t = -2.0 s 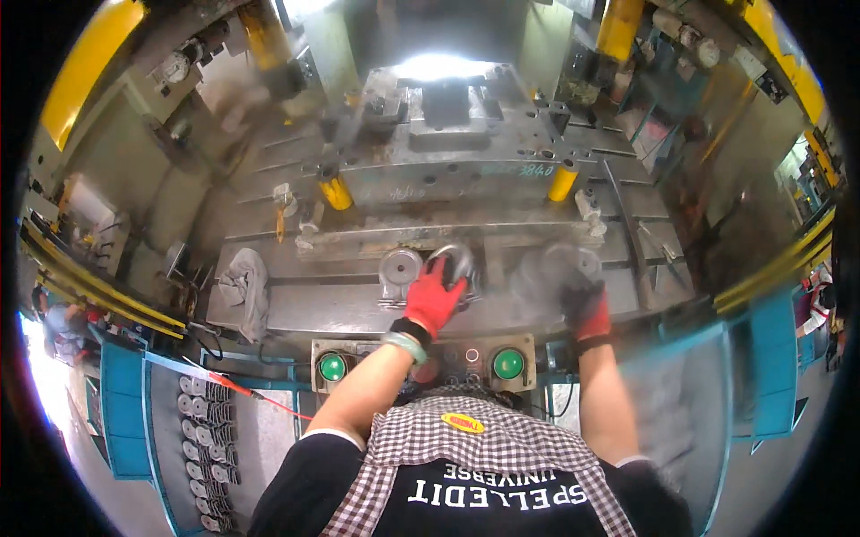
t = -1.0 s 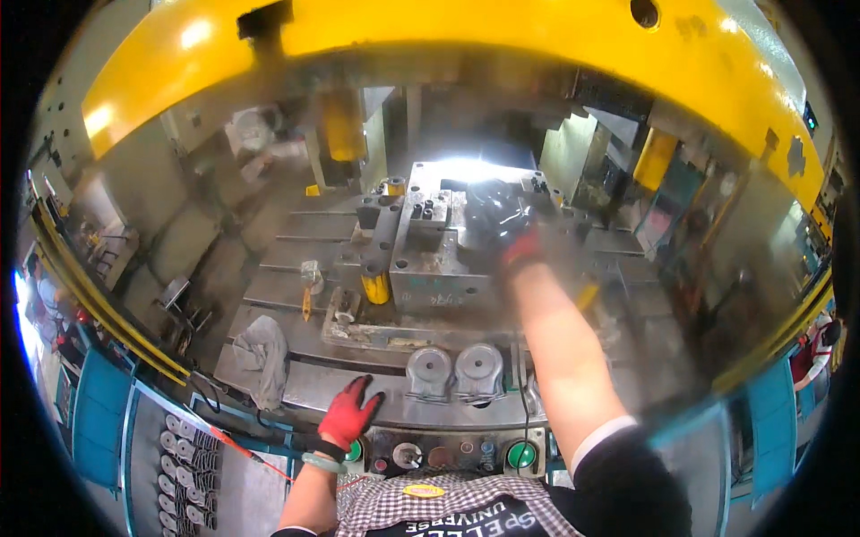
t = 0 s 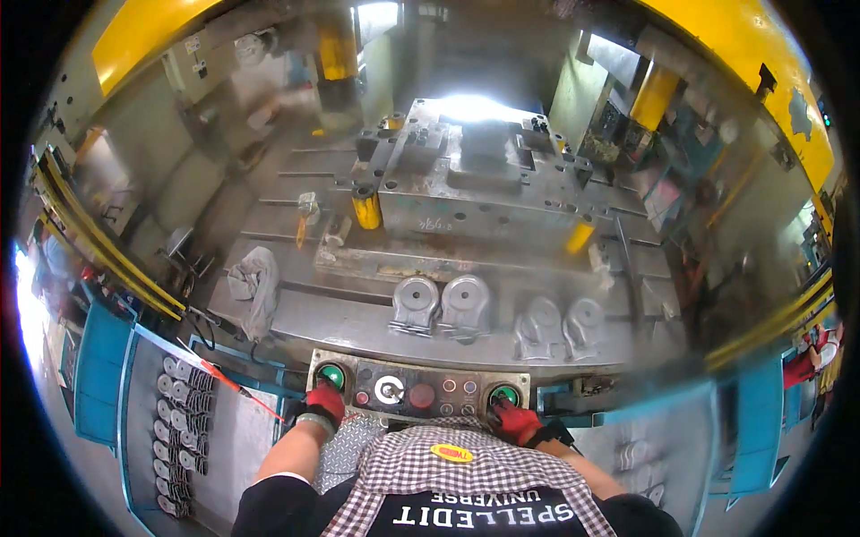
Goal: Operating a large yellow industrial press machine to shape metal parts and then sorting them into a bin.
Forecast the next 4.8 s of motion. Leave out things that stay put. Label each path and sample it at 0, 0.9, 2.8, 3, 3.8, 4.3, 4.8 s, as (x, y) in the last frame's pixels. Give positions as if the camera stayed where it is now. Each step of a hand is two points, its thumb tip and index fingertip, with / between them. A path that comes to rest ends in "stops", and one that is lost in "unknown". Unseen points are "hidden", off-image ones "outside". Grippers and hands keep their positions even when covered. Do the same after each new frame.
stamped metal bracket: (484, 144) hidden (417, 297) stops
stamped metal bracket: (585, 326) (585, 326) (575, 310) (526, 186) (489, 141) stops
left hand: (336, 398)/(330, 390) (337, 399)/(329, 391) (435, 325)/(423, 294) (424, 322)/(412, 292) (349, 343)/(341, 336) (352, 395)/(343, 382) (351, 394)/(335, 383)
right hand: (489, 424)/(494, 406) (488, 421)/(493, 402) (620, 346)/(592, 328) (574, 232)/(544, 208) (526, 222)/(492, 217) (478, 418)/(485, 402) (487, 420)/(490, 406)

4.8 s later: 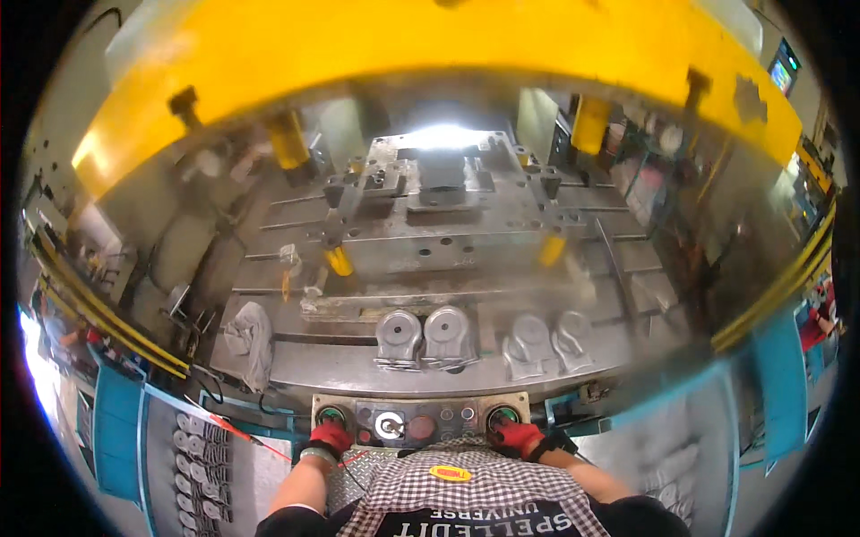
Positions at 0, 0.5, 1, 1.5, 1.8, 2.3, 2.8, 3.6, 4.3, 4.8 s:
stamped metal bracket: (441, 169) (441, 169) (441, 169) (451, 169) (389, 163) (347, 346) (360, 345) stops
stamped metal bracket: (574, 338) (574, 338) (574, 338) (574, 338) (579, 336) (581, 337) (460, 179) (448, 175) stops
left hand: (355, 433)/(339, 424) (357, 434)/(341, 422) (389, 246)/(382, 235) (465, 176)/(441, 151) (375, 162)/(389, 163) (347, 358)/(342, 342) (365, 372)/(353, 347) (346, 407)/(338, 401) (371, 433)/(349, 417) (363, 431)/(342, 416)
right hand: (492, 442)/(494, 427) (494, 439)/(496, 424) (504, 429)/(503, 420) (608, 368)/(591, 361) (621, 338)/(597, 334) (619, 358)/(600, 346) (519, 220)/(492, 196) (470, 303)/(458, 295) (514, 438)/(510, 425) (499, 444)/(500, 427)

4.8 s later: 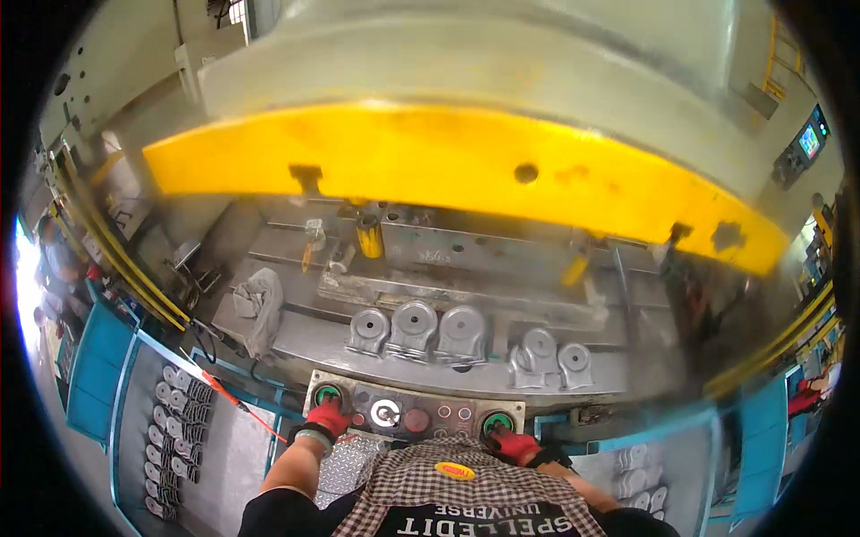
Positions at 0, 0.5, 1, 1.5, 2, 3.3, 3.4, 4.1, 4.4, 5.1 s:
stamped metal bracket: (484, 176) (481, 174) (479, 172) (412, 177) (362, 328) stops
stamped metal bracket: (575, 364) (575, 364) (575, 364) (579, 365) (580, 351) (481, 174) stops
left hand: (355, 415)/(335, 398) (353, 395)/(349, 389) (513, 191)/(489, 156) (405, 162)/(423, 165) (365, 344)/(352, 317) (340, 383)/(332, 376) (342, 402)/(331, 394) (349, 414)/(333, 397) (347, 415)/(332, 396) (422, 271)/(430, 261)
right hand: (487, 449)/(489, 433) (484, 449)/(483, 434) (538, 428)/(533, 425) (599, 386)/(580, 377) (609, 384)/(588, 378) (504, 297)/(483, 294) (491, 382)/(486, 377) (486, 447)/(493, 432) (486, 446)/(493, 433) (495, 434)/(497, 426)

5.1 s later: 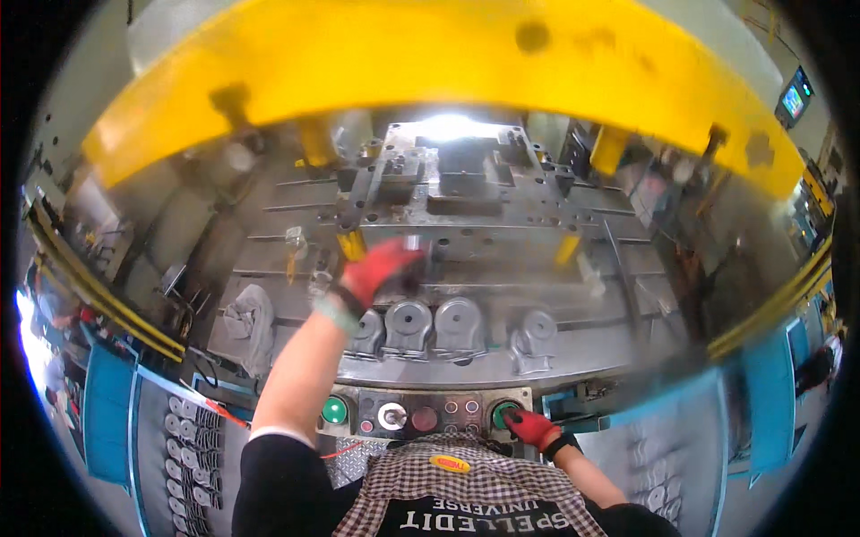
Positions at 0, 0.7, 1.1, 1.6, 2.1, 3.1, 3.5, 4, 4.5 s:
stamped metal bracket: (461, 161) (474, 154) (360, 286) (365, 323) stops
stamped metal bracket: (533, 338) (543, 338) (540, 338) (553, 307) (483, 161) (469, 162) stops
left hand: (414, 269)/(422, 258) (464, 139)/(460, 129) (337, 293)/(350, 287) (382, 350)/(367, 322) (348, 357)/(335, 336) (359, 420)/(346, 406) (357, 417)/(343, 404) (358, 417)/(343, 405) (400, 301)/(398, 299)
right hand: (508, 423)/(508, 414) (579, 351)/(551, 342) (589, 343)/(560, 333) (602, 333)/(570, 317) (516, 164)/(496, 148) (503, 437)/(507, 418) (501, 434)/(505, 416) (501, 433)/(506, 417) (507, 425)/(506, 414)

